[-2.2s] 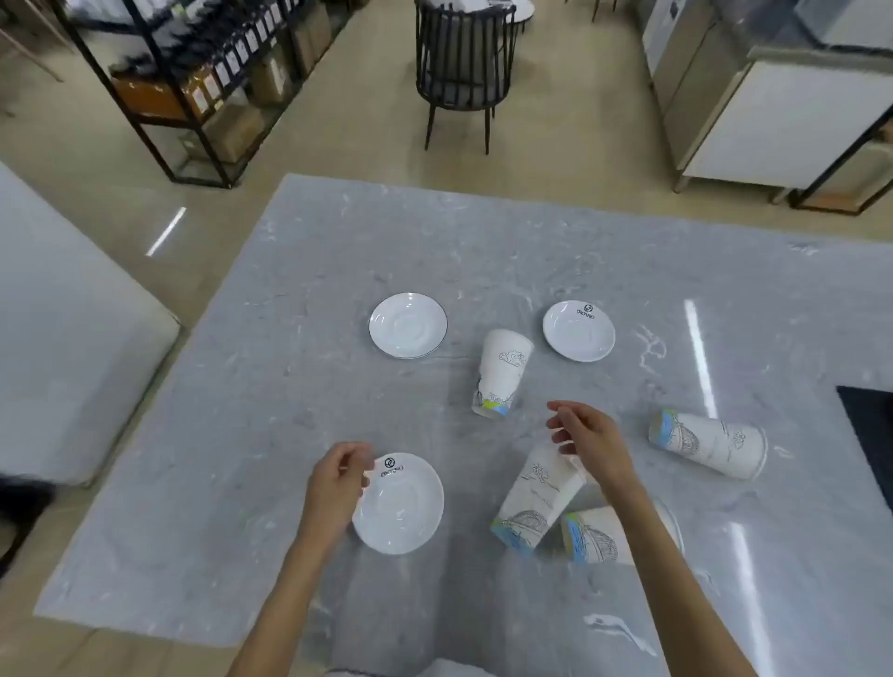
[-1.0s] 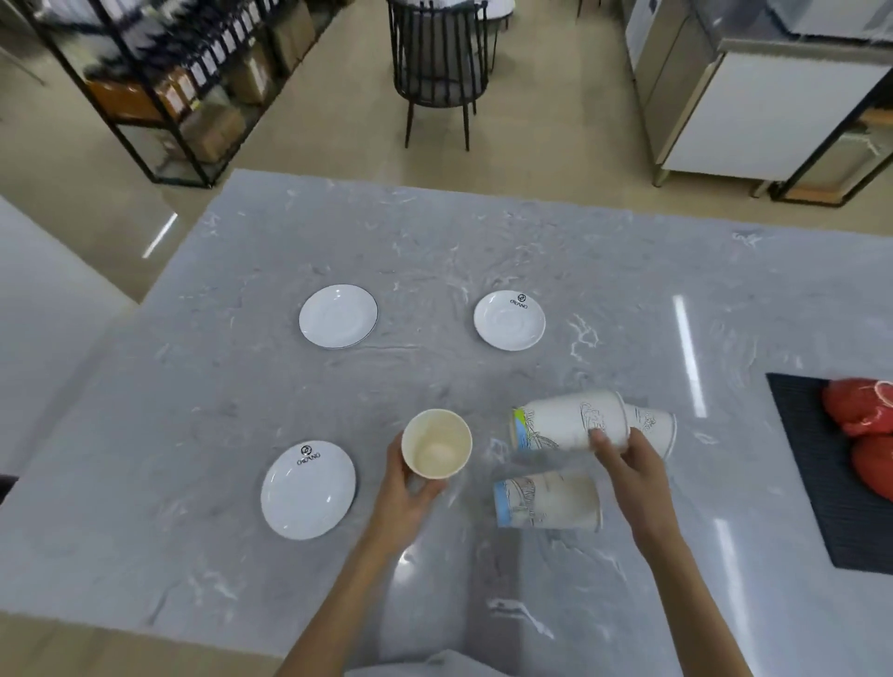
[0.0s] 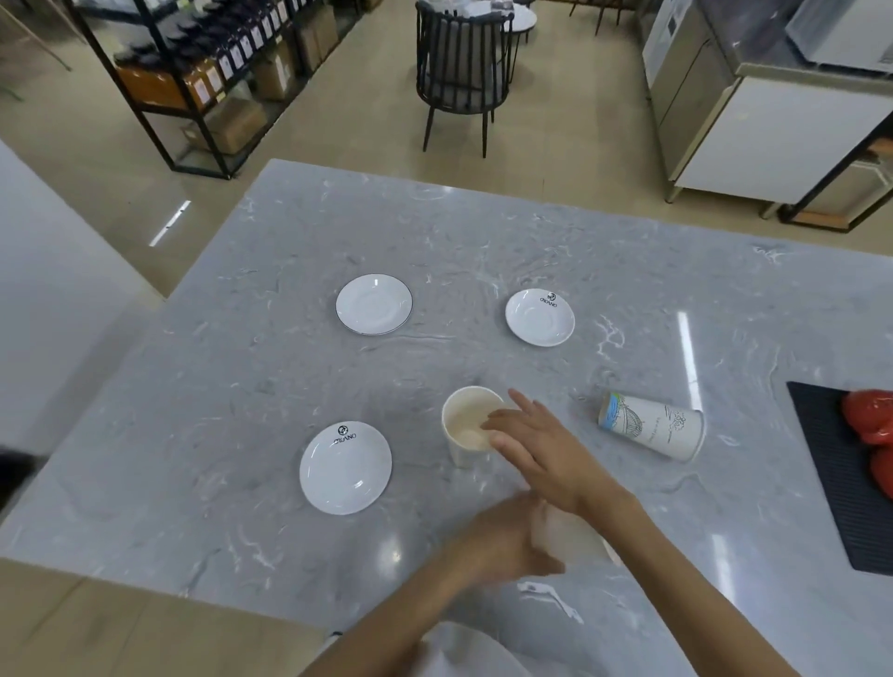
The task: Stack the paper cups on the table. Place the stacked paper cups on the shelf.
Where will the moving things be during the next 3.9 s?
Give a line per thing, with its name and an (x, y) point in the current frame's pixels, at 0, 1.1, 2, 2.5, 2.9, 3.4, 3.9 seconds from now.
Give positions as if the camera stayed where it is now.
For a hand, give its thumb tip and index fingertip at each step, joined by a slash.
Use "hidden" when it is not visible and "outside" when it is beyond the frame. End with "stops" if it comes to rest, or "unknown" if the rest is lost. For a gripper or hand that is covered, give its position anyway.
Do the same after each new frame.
white printed paper cup: (467, 454) (477, 449) (488, 442) (475, 457) (478, 456) (449, 520) outside
white printed paper cup: (569, 535) (471, 422) (483, 431) hidden hidden hidden hidden
white printed paper cup: (653, 426) (650, 420) (541, 390) (487, 426) (492, 428) (451, 472) outside
left hand: (554, 568)/(551, 493) (489, 467)/(461, 390) (497, 470)/(478, 404) (500, 468)/(479, 408) (496, 475)/(469, 407) (454, 543)/(436, 478) outside
right hand: (498, 434)/(483, 428) (669, 417)/(663, 434) (544, 419)/(585, 349) (483, 450)/(513, 391) (544, 473)/(547, 451) (535, 574)/(526, 555) (381, 583)/(365, 594)

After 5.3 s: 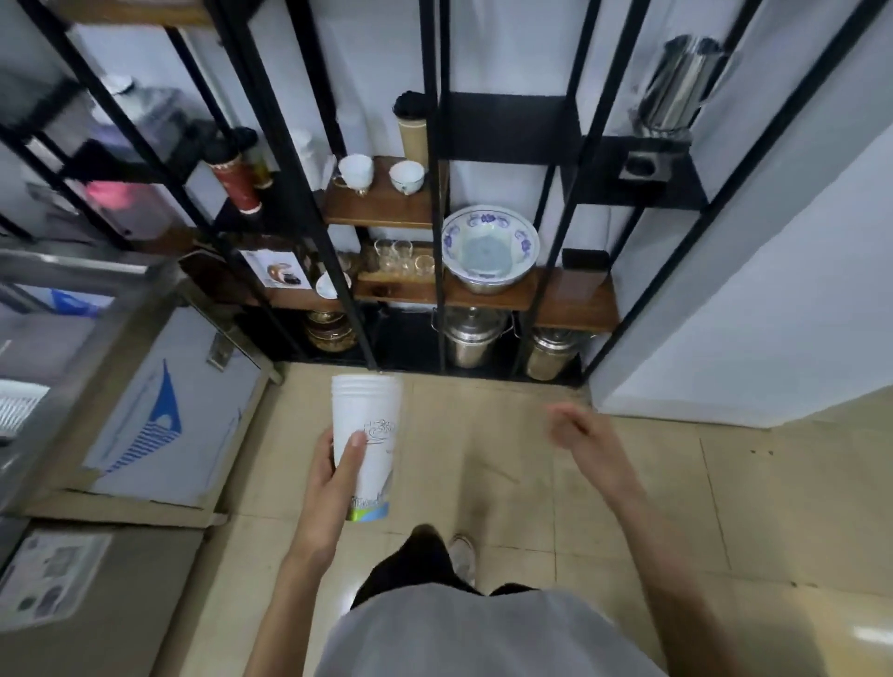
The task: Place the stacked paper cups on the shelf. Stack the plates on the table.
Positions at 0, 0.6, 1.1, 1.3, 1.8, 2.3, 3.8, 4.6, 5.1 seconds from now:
white printed paper cup: (367, 454) (417, 196) outside outside outside outside outside outside hidden
white printed paper cup: (367, 380) (428, 153) outside outside outside outside outside hidden hidden
left hand: (360, 437)/(364, 424) (411, 181)/(415, 188) outside outside outside outside outside (529, 34)/(551, 16) (494, 339)/(501, 339)
right hand: (554, 421)/(540, 415) (516, 235)/(505, 219) outside outside outside outside outside (586, 20)/(596, 8) (492, 519)/(493, 498)

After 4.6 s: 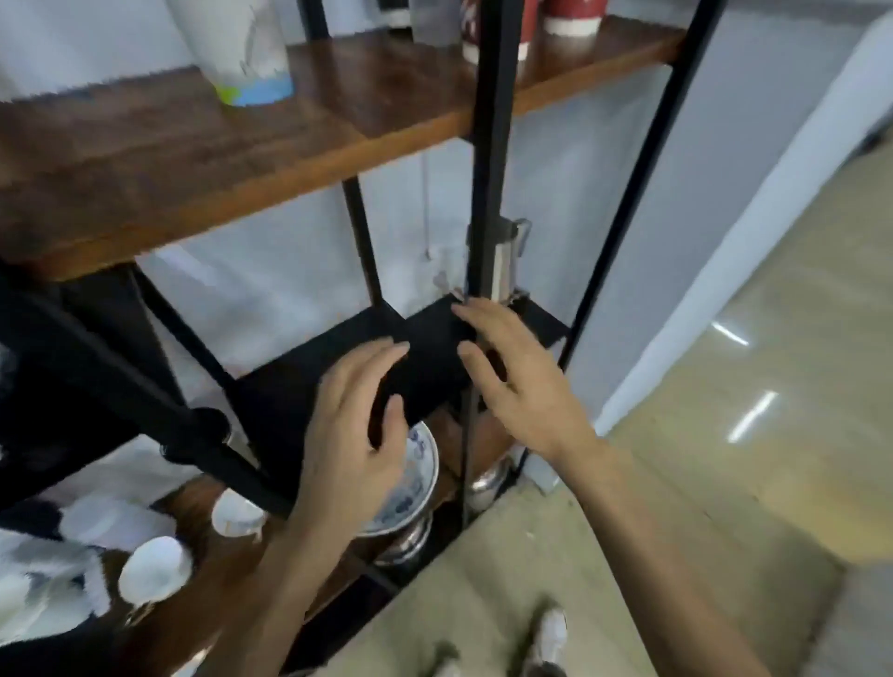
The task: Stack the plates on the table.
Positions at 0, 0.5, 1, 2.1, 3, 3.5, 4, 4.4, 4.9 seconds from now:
left hand: (392, 391)/(404, 352) outside outside outside outside outside outside outside outside
right hand: (463, 344)/(449, 311) outside unknown

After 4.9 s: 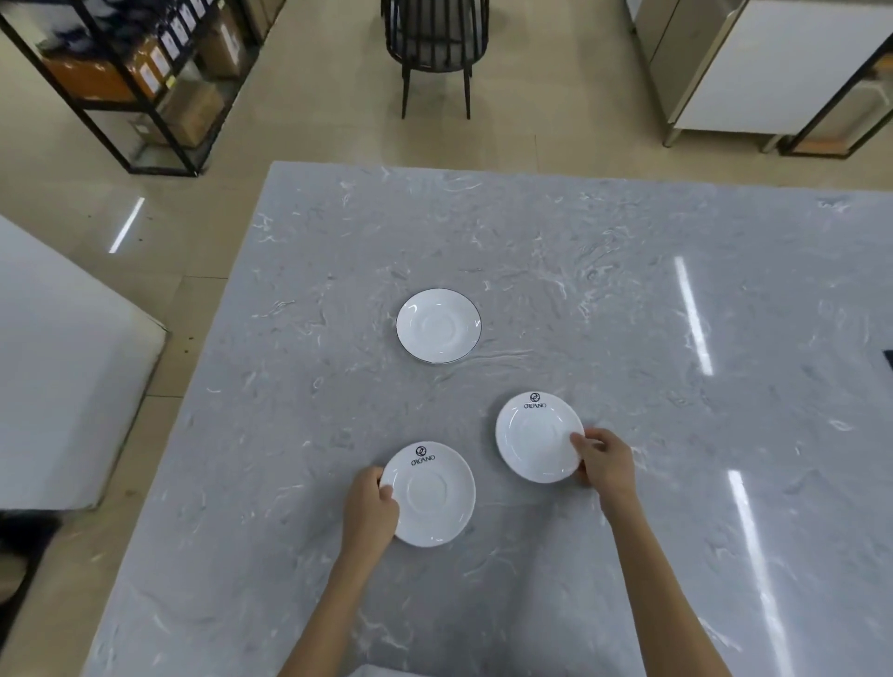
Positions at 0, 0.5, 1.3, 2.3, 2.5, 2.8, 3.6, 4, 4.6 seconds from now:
white saucer with logo: (428, 493) (425, 489) (421, 334) (444, 325) (444, 325) (444, 324) (441, 325) (440, 326) (436, 333)
white saucer with logo: (540, 437) (539, 438) (541, 443) (541, 443) (541, 442) (540, 443) (541, 443) (535, 402) (444, 324)
left hand: (381, 492)/(389, 489) (382, 483)/(385, 466) (379, 340)/(385, 332) (406, 328)/(398, 311) (407, 330)/(399, 312) (406, 330)/(396, 312) (402, 327)/(394, 319) (405, 319)/(406, 326) (398, 324)/(408, 321)
right hand: (575, 439)/(576, 439) (592, 435)/(579, 446) (580, 445)/(578, 452) (579, 444)/(578, 449) (579, 443)/(576, 447) (579, 443)/(577, 449) (579, 450)/(575, 449) (567, 411)/(563, 416) (480, 322)/(480, 325)

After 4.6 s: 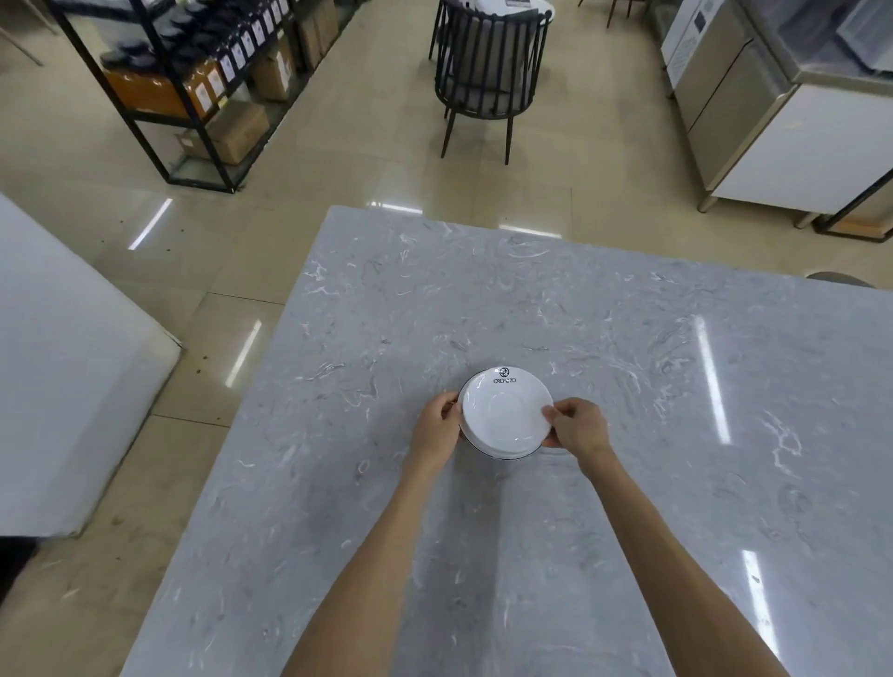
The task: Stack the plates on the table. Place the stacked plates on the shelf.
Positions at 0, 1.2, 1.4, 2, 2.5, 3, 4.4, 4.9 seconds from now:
white saucer with logo: (507, 409) (507, 414) (506, 413) (506, 413) (505, 413) (507, 547) outside outside
left hand: (459, 407)/(468, 404) (457, 410)/(465, 401) (457, 411)/(467, 400) (474, 408)/(471, 411) (497, 404)/(457, 399) (499, 540)/(463, 523) outside outside
right hand: (549, 414)/(547, 415) (543, 418)/(554, 428) (544, 417)/(555, 427) (554, 419)/(546, 440) (570, 394)/(538, 399) (586, 515)/(551, 517) outside outside

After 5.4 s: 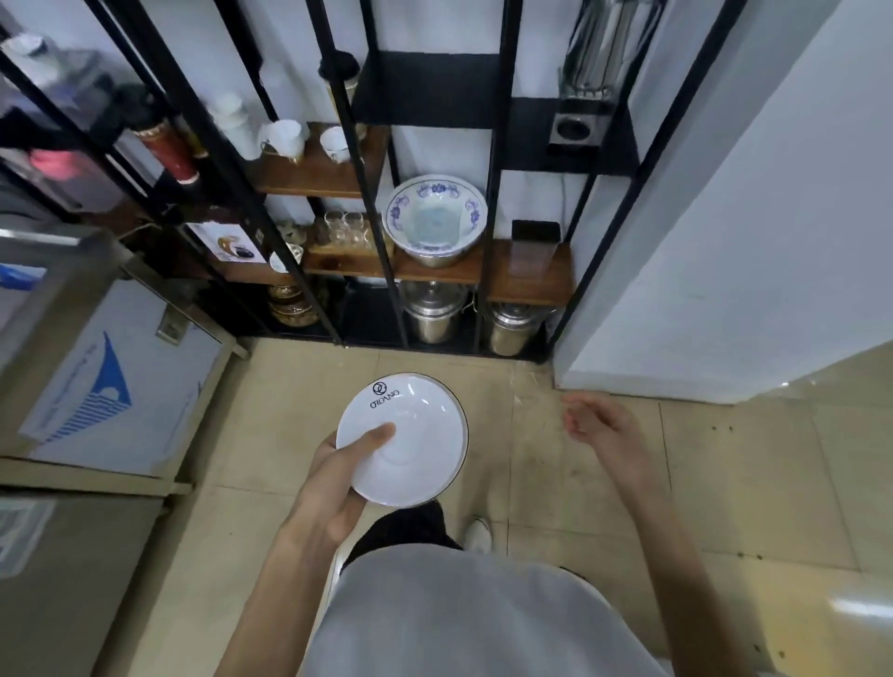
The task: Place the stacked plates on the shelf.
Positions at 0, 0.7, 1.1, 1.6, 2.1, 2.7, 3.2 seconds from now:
white saucer with logo: (402, 438) (400, 155) (411, 89) (431, 76) (432, 75) (430, 67) (430, 67)
left hand: (393, 432)/(392, 419) (394, 145)/(393, 145) (408, 74)/(398, 83) (429, 69)/(422, 74) (429, 65)/(409, 68) (387, 65)/(397, 78) (394, 71)/(399, 70)
right hand: (576, 409)/(560, 403) (497, 130)/(489, 132) (458, 100)/(461, 82) (459, 75)/(454, 95) (461, 64)/(450, 83) (456, 99)/(467, 78) (458, 107)/(461, 80)

